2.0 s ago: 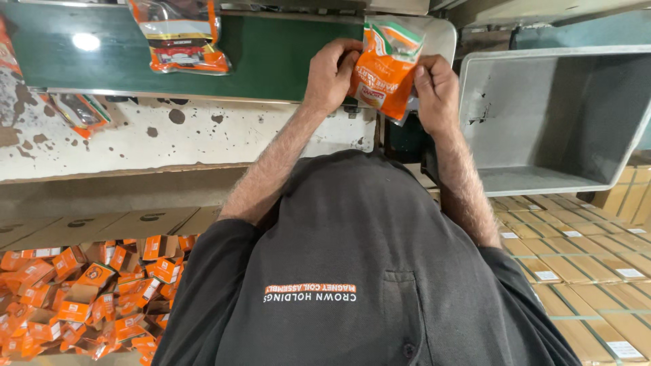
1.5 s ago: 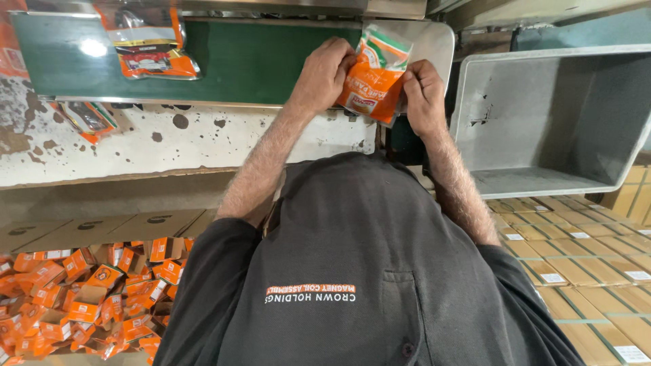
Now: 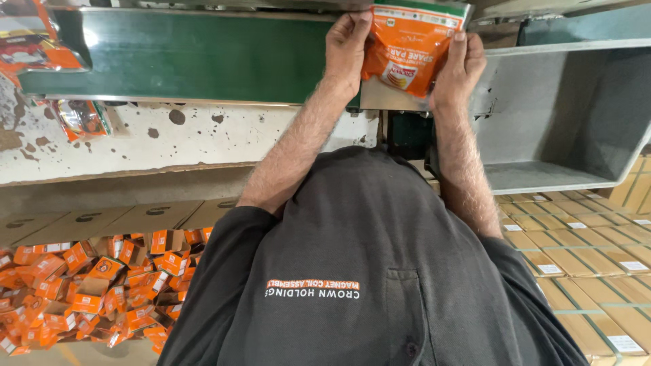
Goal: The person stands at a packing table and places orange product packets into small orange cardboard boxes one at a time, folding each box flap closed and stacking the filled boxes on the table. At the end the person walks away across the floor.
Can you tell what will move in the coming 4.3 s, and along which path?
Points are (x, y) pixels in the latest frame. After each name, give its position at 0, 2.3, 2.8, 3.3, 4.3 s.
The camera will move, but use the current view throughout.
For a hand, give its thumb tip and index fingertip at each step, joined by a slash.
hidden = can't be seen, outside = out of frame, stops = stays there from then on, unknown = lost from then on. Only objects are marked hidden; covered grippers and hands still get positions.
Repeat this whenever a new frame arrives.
orange spare parts packet: (412, 49) (311, 44) stops
left hand: (370, 8)/(375, 12) (264, 159)/(263, 151) (288, 237)/(287, 233) (231, 227)/(228, 223) (86, 176)/(75, 168)

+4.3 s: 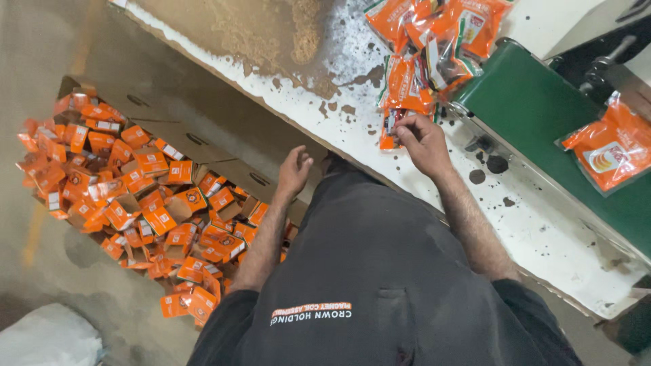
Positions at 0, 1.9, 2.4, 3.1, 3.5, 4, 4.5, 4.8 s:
orange spare parts packet: hidden outside (399, 236) (464, 284) (514, 312) (601, 337) outside outside
left hand: (313, 158)/(306, 145) (342, 30)/(324, 3) (342, 19)/outside (441, 296)/(480, 255) (495, 323)/(542, 284) (617, 300)/(614, 302) outside outside
right hand: (401, 132)/(399, 130) outside (401, 250)/(405, 263) (480, 323)/(492, 314) (534, 337)/(530, 327) (629, 365)/(615, 359) outside outside

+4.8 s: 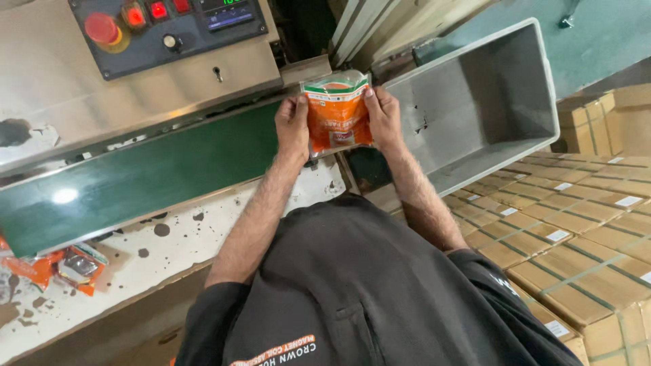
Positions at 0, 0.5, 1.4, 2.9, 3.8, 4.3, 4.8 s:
orange spare parts packet: (337, 114) (321, 111) (260, 123) hidden hidden outside outside
left hand: (304, 92)/(307, 98) (293, 88)/(298, 90) (234, 134)/(230, 129) outside outside outside outside
right hand: (367, 85)/(362, 100) (369, 76)/(363, 88) (320, 79)/(316, 85) (94, 276)/(91, 270) (76, 304)/(81, 294) (48, 332)/(57, 315) unknown

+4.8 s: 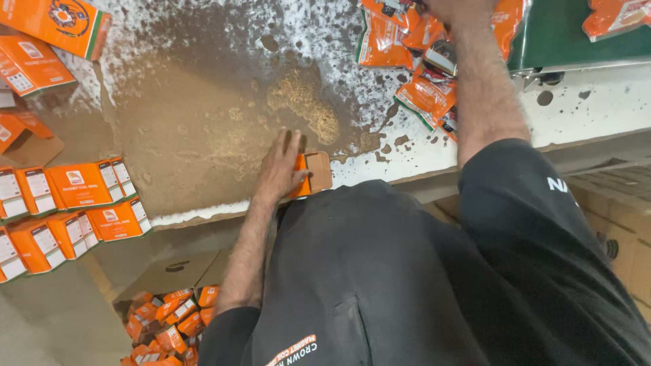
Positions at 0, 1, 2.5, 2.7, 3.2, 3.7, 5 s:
orange spare parts packet: (455, 43) (388, 82) stops
small orange cardboard box: (303, 175) (290, 140) (310, 149) (307, 144) (310, 134) (319, 142) (310, 157)
orange spare parts packet: (427, 98) (415, 128) (305, 157) (305, 155) hidden hidden (301, 163)
left hand: (308, 175)/(296, 133) (284, 157)/(256, 134) (315, 151)/(300, 139) (318, 148)/(301, 136) (307, 135)/(295, 116) (317, 132)/(302, 116) (302, 173)/(290, 159)

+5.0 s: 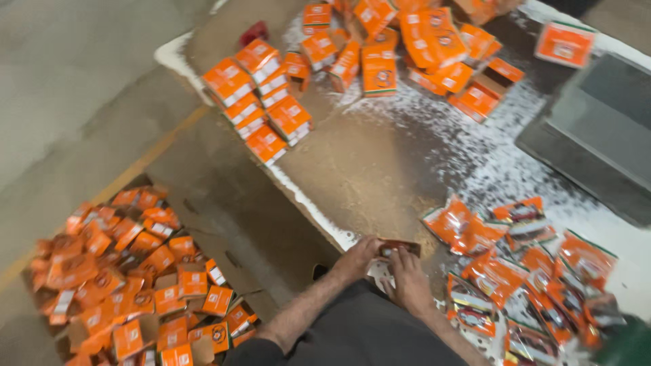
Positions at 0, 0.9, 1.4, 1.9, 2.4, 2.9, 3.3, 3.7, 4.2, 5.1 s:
small orange cardboard box: (394, 256) (394, 258) (396, 256) (393, 259) (391, 254) (385, 255) (384, 255) (385, 255) (283, 172) (262, 144)
small orange cardboard box: (346, 65) (346, 65) (346, 65) hidden hidden hidden hidden hidden hidden outside
left hand: (376, 259)/(384, 241) (374, 262)/(372, 240) (378, 262)/(381, 246) (381, 267)/(382, 241) (388, 263)/(393, 238) (373, 263)/(379, 254) (371, 272)/(379, 263) (392, 284)/(386, 243) (291, 192)/(279, 160) (271, 211)/(269, 191)
right hand: (385, 284)/(395, 250) (414, 265)/(412, 249) (404, 260)/(394, 242) (403, 275)/(394, 255) (391, 266)/(399, 242) (391, 275)/(399, 243) (389, 270)/(388, 244) (391, 252)/(399, 228) (394, 274)/(396, 266) (328, 86)/(358, 61)

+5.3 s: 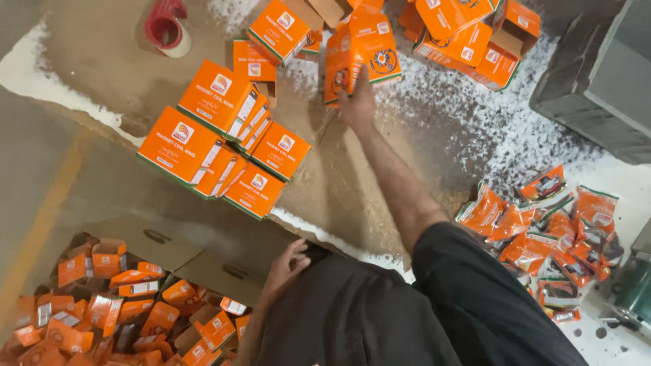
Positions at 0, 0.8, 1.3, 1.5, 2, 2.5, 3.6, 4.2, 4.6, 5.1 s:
small orange cardboard box: (344, 67) (405, 256) (389, 249) (411, 234) (418, 255) (418, 246) (417, 237) (415, 242) (412, 235) (405, 238)
orange spare parts packet: (481, 211) (484, 211) (489, 208) (457, 239) (416, 253) hidden hidden hidden hidden hidden
left hand: (309, 260)/(304, 238) (390, 241)/(373, 203) (375, 251)/(357, 229) (395, 235)/(391, 212) (414, 233)/(413, 218) (408, 238)/(414, 221) (396, 238)/(398, 223) (407, 244)/(405, 219) (403, 235)/(407, 215) (392, 242)/(397, 232)
right hand: (337, 87)/(367, 59) (434, 225)/(461, 207) (495, 195)/(495, 183) (472, 238)/(462, 216) (428, 233)/(411, 233) (421, 238)/(413, 230) (415, 233)/(406, 217) (415, 250)/(414, 226) (409, 236)/(415, 212) (405, 241)/(412, 213)

